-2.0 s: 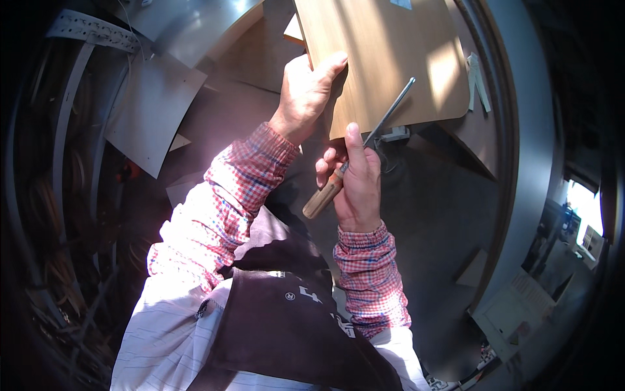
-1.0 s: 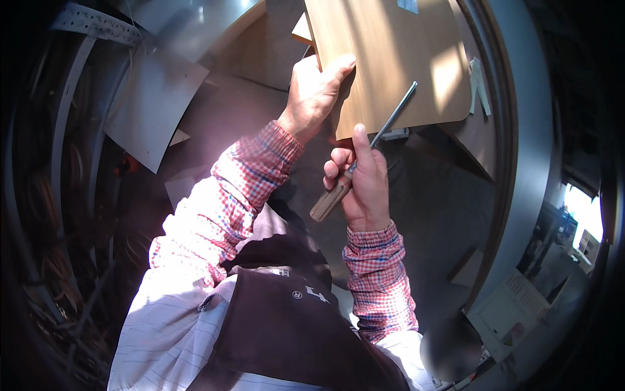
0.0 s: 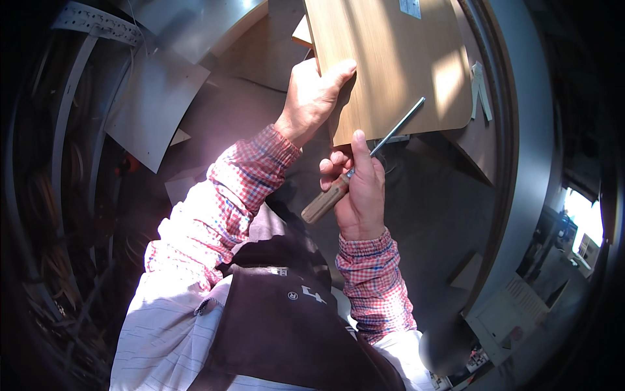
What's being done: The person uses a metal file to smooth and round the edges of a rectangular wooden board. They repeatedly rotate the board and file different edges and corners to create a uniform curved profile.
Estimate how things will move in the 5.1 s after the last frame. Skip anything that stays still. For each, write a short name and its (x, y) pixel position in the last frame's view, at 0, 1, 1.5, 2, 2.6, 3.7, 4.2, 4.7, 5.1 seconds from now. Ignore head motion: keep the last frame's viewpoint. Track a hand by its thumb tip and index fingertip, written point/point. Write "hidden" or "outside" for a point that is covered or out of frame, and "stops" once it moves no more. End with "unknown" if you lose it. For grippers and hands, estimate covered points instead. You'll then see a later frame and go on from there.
wooden board with rounded corner: (389, 61) (389, 62) (390, 63) (399, 69) (394, 74) (484, 119) (467, 119) (494, 95) (369, 80)
metal file with wooden handle: (365, 160) (362, 144) (333, 148) (329, 144) (404, 201) (501, 246) (486, 236) (518, 252) (360, 215)
left hand: (353, 64)/(356, 69) (345, 67)/(358, 69) (347, 75)/(359, 77) (350, 76)/(361, 79) (352, 94)/(360, 92) (426, 27)/outside (407, 20)/outside outside outside
right hand: (362, 133)/(347, 150) (360, 151)/(342, 169) (328, 153)/(323, 173) (323, 152)/(318, 173) (386, 177)/(397, 167) (500, 222)/(488, 213) (486, 212)/(472, 207) (475, 224)/(493, 216) (379, 200)/(392, 182)

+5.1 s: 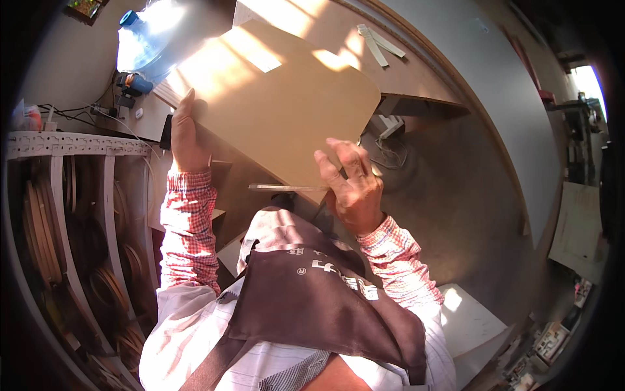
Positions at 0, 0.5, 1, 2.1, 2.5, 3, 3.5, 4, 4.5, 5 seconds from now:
wooden board with rounded corner: (273, 103) (288, 109) (290, 92) (287, 97) (283, 105) (287, 102) (289, 105) (294, 117) (296, 103) (285, 96)
metal file with wooden handle: (317, 189) (353, 165) (344, 139) (371, 133) (354, 154) (354, 148) (362, 138) (363, 149) (363, 128) (362, 133)
left hand: (187, 94)/(202, 84) (203, 98)/(215, 92) (201, 83)/(210, 74) (250, 39)/(238, 13) (312, 10)/(301, 6) (321, 6)/(304, 4) (330, 13)/(320, 6) (338, 15)/(324, 7) (336, 12)/outside (271, 189)/(278, 177)
right hand: (331, 173)/(321, 153) (335, 161)/(341, 183) (322, 137)/(325, 155) (367, 131)/(353, 139) (354, 160)/(352, 165) (356, 149)/(359, 160) (363, 139)/(365, 154) (364, 148)/(367, 162) (362, 130)/(353, 152) (364, 130)/(351, 155)

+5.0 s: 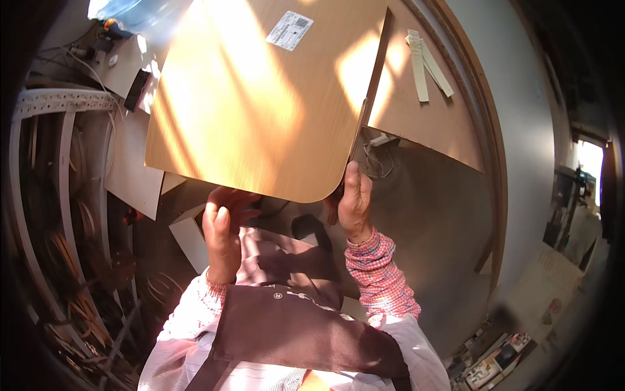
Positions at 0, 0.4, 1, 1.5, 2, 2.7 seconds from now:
wooden board with rounded corner: (266, 83) (263, 96) (266, 97) (272, 96) (272, 97) (261, 99)
metal file with wooden handle: (351, 158) (341, 175) (342, 169) (343, 169) (340, 179) (312, 191)
left hand: (219, 207)/(233, 186) (267, 155)/(287, 134) (269, 155)/(284, 140) (270, 151)/(286, 136) (247, 145)/(269, 124) (264, 151)/(286, 134)
right hand: (355, 158)/(329, 181) (334, 179)/(330, 200) (337, 177)/(333, 203) (331, 181)/(332, 203) (338, 185)/(327, 207) (307, 201)/(313, 215)

